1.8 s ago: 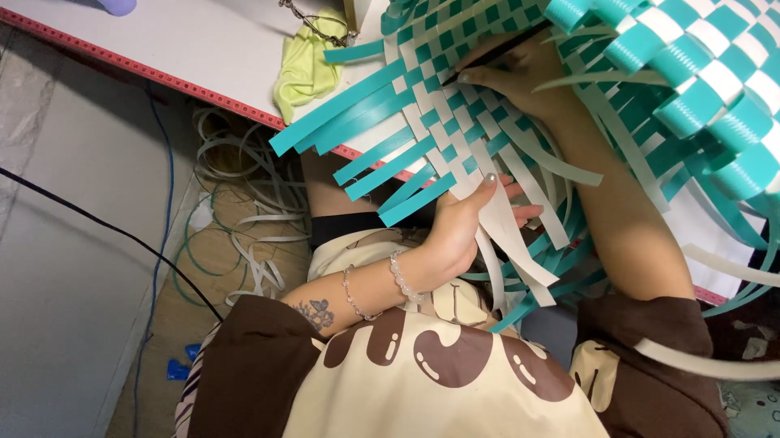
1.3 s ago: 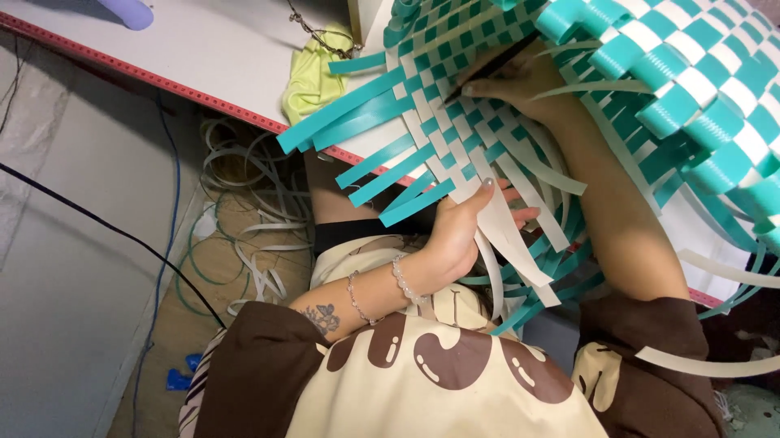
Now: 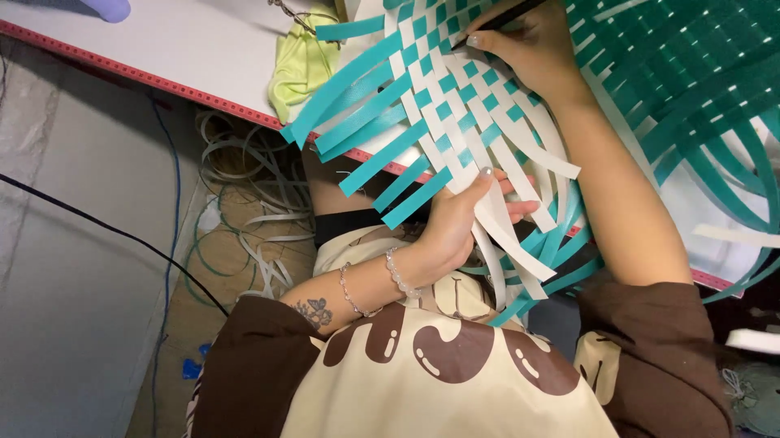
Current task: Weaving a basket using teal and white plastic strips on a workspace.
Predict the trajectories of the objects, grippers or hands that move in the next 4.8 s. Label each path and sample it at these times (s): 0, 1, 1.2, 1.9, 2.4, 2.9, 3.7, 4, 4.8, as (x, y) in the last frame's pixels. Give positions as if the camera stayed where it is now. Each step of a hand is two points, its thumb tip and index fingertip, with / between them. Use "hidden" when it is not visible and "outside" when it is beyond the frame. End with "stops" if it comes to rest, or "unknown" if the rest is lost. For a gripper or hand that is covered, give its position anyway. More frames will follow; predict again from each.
teal and white woven basket: (585, 61) (613, 65) (617, 67) (588, 63) (599, 58) (606, 67) (618, 64) (610, 67) (621, 75)
black weaving tool: (500, 19) (531, 15) (518, 16) (507, 36) (511, 24) (517, 25) (535, 37) (524, 32) (531, 29)
left hand: (488, 170)/(507, 174) (509, 180)/(504, 174) (508, 180)/(503, 172) (485, 168)/(505, 171) stops
right hand: (475, 35)/(472, 34) (525, 17)/(530, 1) (523, 14)/(527, 0) (465, 64)/(462, 61) (483, 46)/(483, 38) (494, 35)/(494, 31) (500, 65)/(499, 56) (487, 58)/(485, 54) (508, 41)/(507, 38)

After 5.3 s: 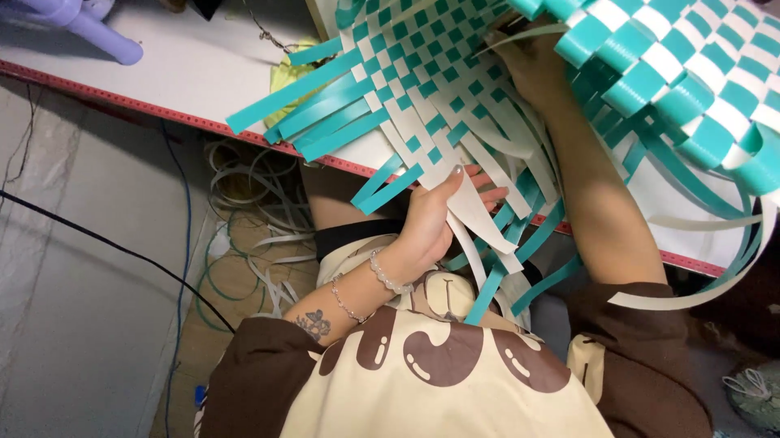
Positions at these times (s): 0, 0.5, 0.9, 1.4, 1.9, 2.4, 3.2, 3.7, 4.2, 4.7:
teal and white woven basket: (585, 79) (565, 64) (557, 72) (563, 73) (565, 79) (579, 83) (571, 87) (563, 86) (575, 78) (615, 68)
black weaving tool: (500, 30) (483, 73) (477, 60) (521, 51) (521, 54) (516, 30) (527, 42) (535, 25) (554, 25) (574, 26)
right hand: (489, 39)/(492, 37) (455, 105)/(451, 103) (445, 89)/(443, 86) (495, 79)/(490, 71) (498, 81)/(492, 76) (508, 51)/(526, 29) (516, 51)/(524, 46) (534, 32)/(538, 21) (548, 33)/(553, 30) (541, 27)/(545, 28)

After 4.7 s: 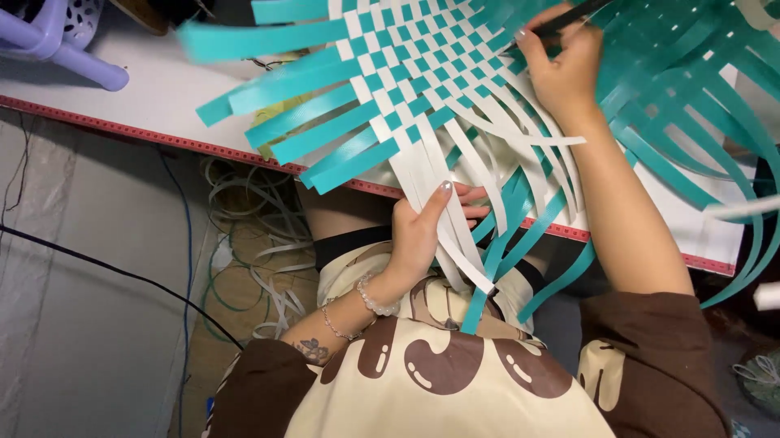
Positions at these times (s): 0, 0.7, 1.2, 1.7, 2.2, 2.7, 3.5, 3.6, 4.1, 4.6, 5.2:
teal and white woven basket: (597, 67) (594, 86) (602, 71) (602, 64) (582, 74) (570, 65) (563, 49) (567, 56) (568, 72) (547, 71) (491, 44)
black weaving tool: (555, 24) (554, 32) (567, 13) (537, 22) (503, 33) (415, 220) (468, 235) (473, 236) (465, 224) (626, 245) hidden
left hand: (448, 185)/(470, 190) (441, 190)/(464, 198) (435, 185)/(456, 184) (412, 179)/(427, 182) (434, 186)/(449, 177) (444, 179)/(468, 172) (450, 246)/(460, 250) (417, 247)/(437, 244) (426, 177)/(431, 133) (438, 184)/(447, 149) (420, 181)/(426, 141)
right hand: (522, 27)/(526, 28) (526, 35)/(528, 31) (537, 15)/(544, 16) unknown

